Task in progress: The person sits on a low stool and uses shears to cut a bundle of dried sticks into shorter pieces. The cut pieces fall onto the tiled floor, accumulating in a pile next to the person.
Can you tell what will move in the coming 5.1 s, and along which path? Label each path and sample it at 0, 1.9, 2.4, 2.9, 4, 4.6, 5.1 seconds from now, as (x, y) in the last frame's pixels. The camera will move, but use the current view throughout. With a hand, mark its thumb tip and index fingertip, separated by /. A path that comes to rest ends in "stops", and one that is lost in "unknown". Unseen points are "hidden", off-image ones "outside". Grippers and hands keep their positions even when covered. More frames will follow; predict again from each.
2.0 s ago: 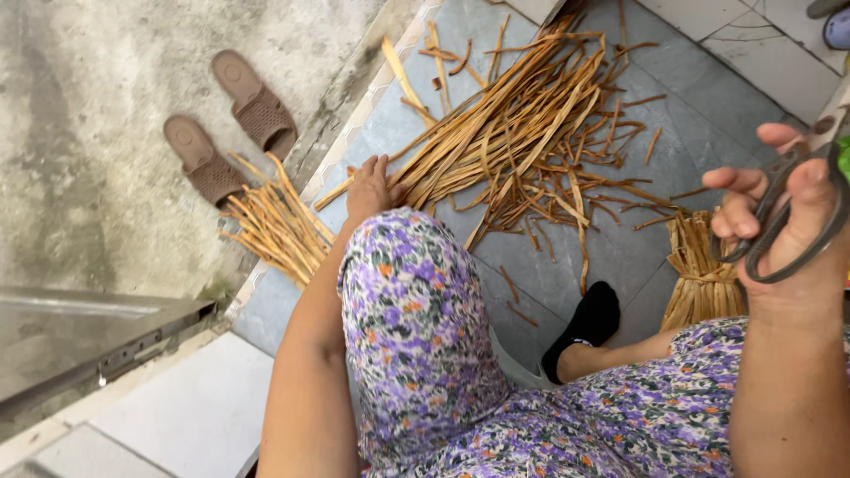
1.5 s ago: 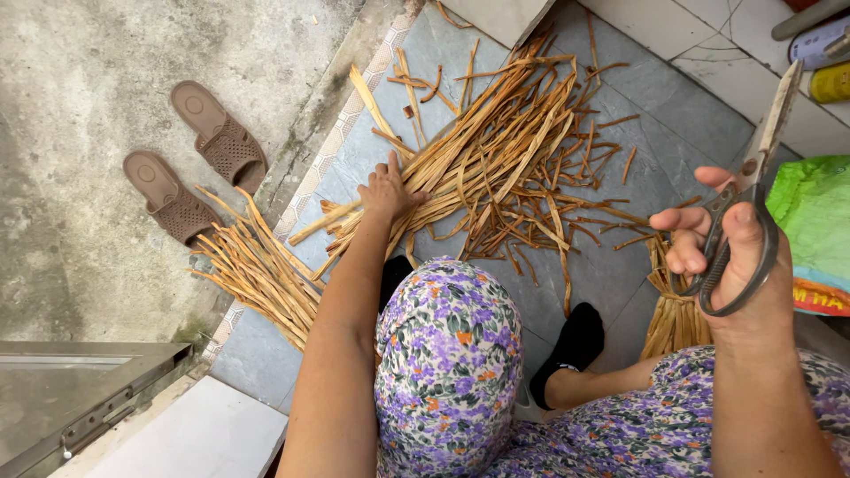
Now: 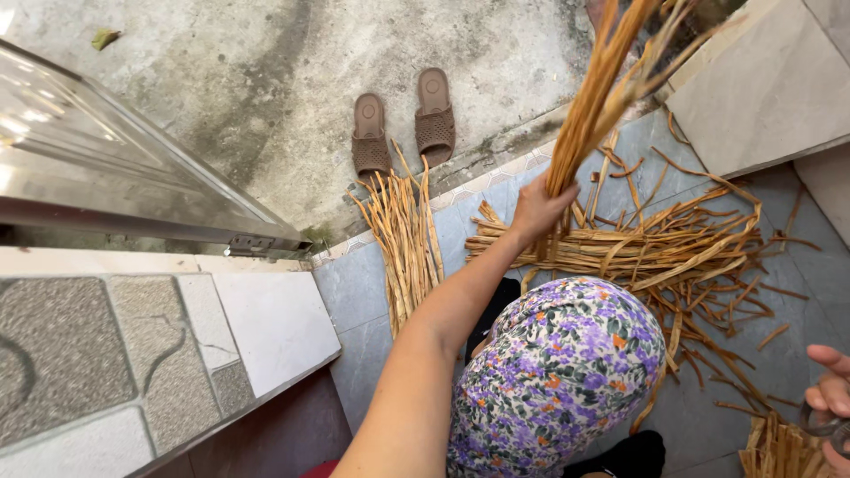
metal shears with dark handles: (826, 422) hidden hidden hidden outside outside (814, 311)
bunch of dried tan stalks: (591, 113) hidden hidden (703, 134) (772, 219) (813, 219) (774, 222)
right hand: (842, 396)/(812, 341) (692, 257)/(700, 234) (684, 240)/(699, 217) (693, 225)/(714, 203) outside (773, 313)/(831, 288) (744, 314)/(800, 296)

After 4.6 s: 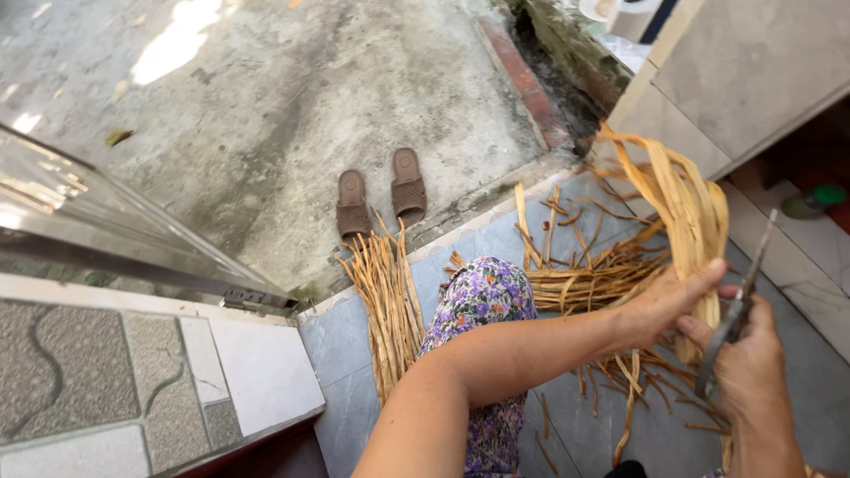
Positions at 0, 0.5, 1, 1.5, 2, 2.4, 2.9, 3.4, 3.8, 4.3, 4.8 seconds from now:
metal shears with dark handles: (737, 308) (712, 313) (635, 354) (608, 393) (634, 389) (734, 367) (751, 371) (742, 356) (737, 356) (741, 366) (781, 375)
bunch of dried tan stalks: (691, 239) (662, 244) (606, 213) (606, 204) (598, 191) (605, 172) (632, 185) (652, 218) (658, 234) (663, 242) (665, 260)
left hand: (716, 266)/(724, 267) (692, 240)/(700, 250) (624, 180)/(627, 184) (631, 173)/(650, 165) (620, 156)/(638, 149) (625, 162)/(644, 170) (648, 198)/(662, 203) (664, 251)/(645, 260) (663, 272)/(653, 271) (658, 267)/(660, 280) (653, 278)/(630, 302)
right hand: (681, 319)/(719, 292) (662, 324)/(700, 302) (606, 364)/(636, 338) (587, 407)/(606, 377) (607, 407)/(621, 376) (698, 376)/(725, 339) (708, 370)/(748, 334) (701, 361)/(746, 323) (698, 366)/(740, 334) (696, 368)/(724, 339) (731, 375)/(769, 339)

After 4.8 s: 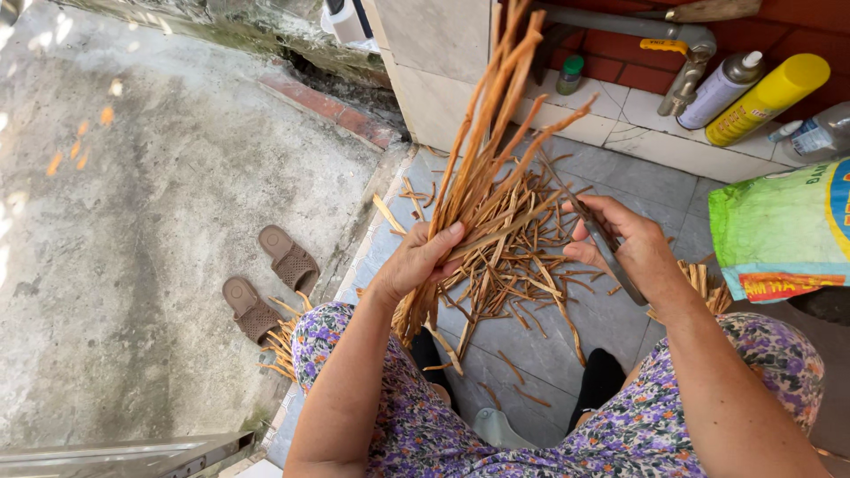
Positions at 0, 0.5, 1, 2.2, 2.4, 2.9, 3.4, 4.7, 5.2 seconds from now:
metal shears with dark handles: (594, 228) (606, 232) (592, 243) (584, 239) (573, 246) (559, 246) (580, 238) (585, 235) (581, 245)
bunch of dried tan stalks: (458, 206) (460, 204) (470, 204) (473, 206) (473, 209) (475, 225) (475, 228) (466, 214) (464, 214)
left hand: (458, 226)/(461, 255) (459, 228)/(458, 260) (468, 234)/(463, 263) (464, 226)/(456, 254) (463, 227)/(454, 253) (473, 235)/(460, 247) (478, 243)/(470, 238) (463, 230)/(457, 229) (465, 231)/(461, 203)
right hand: (567, 253)/(569, 208) (574, 256)/(578, 215) (564, 266)/(569, 226) (557, 266)/(564, 223) (552, 274)/(559, 227) (539, 274)/(553, 229) (552, 262)/(563, 218) (556, 260)/(572, 226) (557, 274)/(572, 232)

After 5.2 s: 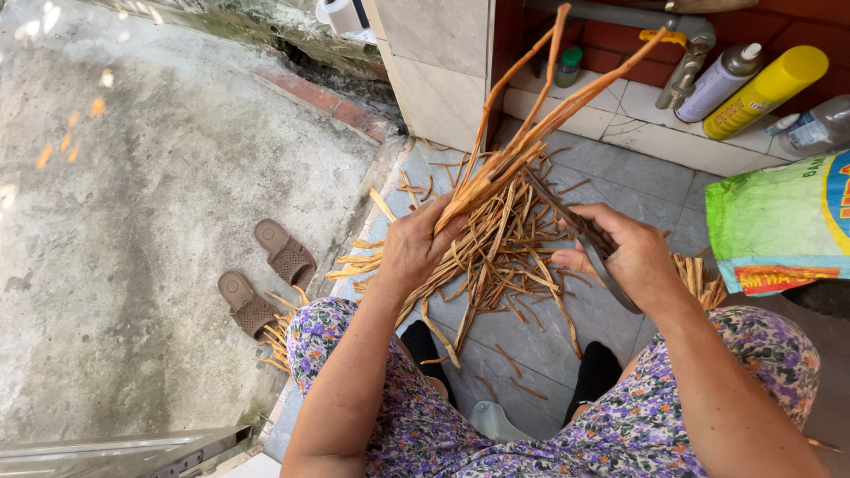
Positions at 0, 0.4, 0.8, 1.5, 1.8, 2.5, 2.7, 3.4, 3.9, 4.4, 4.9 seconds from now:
metal shears with dark handles: (580, 234) (594, 242) (577, 234) (611, 230) (620, 225) (613, 232) (606, 233) (601, 235) (633, 196) (538, 211) (571, 195)
bunch of dried tan stalks: (462, 203) (462, 202) (464, 210) (458, 208) (459, 221) (467, 224) (479, 233) (483, 245) (459, 224) (470, 190) (461, 175)
left hand: (463, 220)/(459, 192) (463, 220)/(458, 189) (468, 224)/(464, 194) (461, 221)/(458, 194) (466, 233)/(465, 209) (457, 234)/(452, 256) (470, 248)/(458, 267) (478, 256)/(468, 279) (450, 218)/(484, 235) (502, 190)/(504, 164) (479, 168)/(498, 176)
right hand: (556, 263)/(571, 220) (562, 261)/(571, 223) (550, 260)/(568, 218) (570, 245)/(589, 210) (580, 243)/(602, 191) (586, 250)/(585, 217) (575, 254)/(575, 217) (573, 249)/(570, 219) (599, 216)/(602, 197) (504, 256)/(522, 195) (553, 226)/(556, 180)

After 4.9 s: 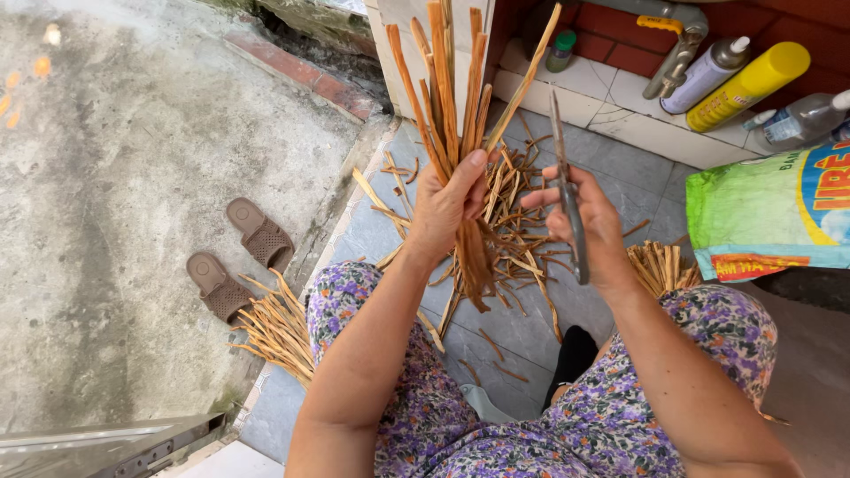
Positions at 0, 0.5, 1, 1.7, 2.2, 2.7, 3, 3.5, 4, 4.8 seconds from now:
metal shears with dark handles: (566, 186) (591, 190) (595, 200) (643, 207) (642, 205) (641, 203) (641, 202) (612, 156) (622, 157) (529, 87)
bunch of dried tan stalks: (460, 159) (466, 165) (544, 200) (328, 263) (263, 372) (294, 337) (272, 310) stops
bunch of dried tan stalks: hidden hidden hidden hidden (428, 230) (428, 230) (428, 230) (442, 231) (432, 199) (476, 94)
left hand: (476, 154)/(494, 163) (489, 168)/(492, 182) (569, 200)/(543, 130) (357, 211)/(361, 207) (333, 404)/(318, 405) (366, 397)/(350, 397) (366, 276)/(360, 260) (404, 274)/(392, 262) (395, 236)/(388, 232) (533, 200)/(541, 164)
right hand: (547, 216)/(550, 170) (542, 233)/(566, 172) (550, 203)/(568, 164) (645, 165)/(633, 170) unknown

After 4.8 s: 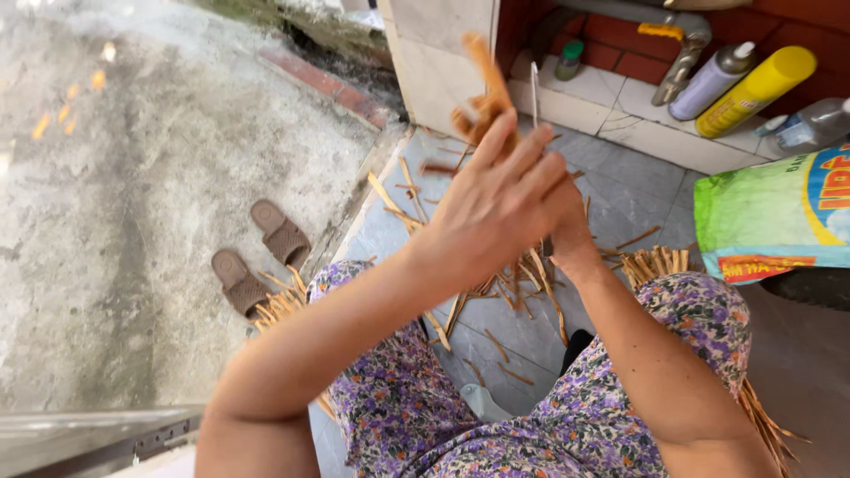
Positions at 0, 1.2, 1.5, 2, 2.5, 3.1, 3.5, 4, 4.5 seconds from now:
metal shears with dark handles: (537, 113) (606, 201) (639, 184) (605, 202) (626, 188) (616, 208) (585, 172) (696, 156) (547, 314)
bunch of dried tan stalks: (485, 119) (508, 204) (505, 205) (497, 212) (494, 212) (497, 208) (540, 201) (559, 200) (452, 180)
left hand: (536, 219)/(544, 186) (522, 241)/(520, 191) (518, 240)/(518, 201) (511, 248)/(512, 227) (513, 242)/(510, 225) (519, 238)/(518, 224) (548, 242)/(546, 201) (541, 210)/(576, 239) (441, 126)/(450, 113)
right hand: (520, 190)/(521, 160) (593, 239)/(604, 174) (608, 226)/(627, 164) (599, 229)/(608, 172) (599, 235)/(607, 174) (576, 227)/(596, 166) (530, 211)/(567, 159) (593, 192)/(650, 149) (503, 325)/(511, 284)

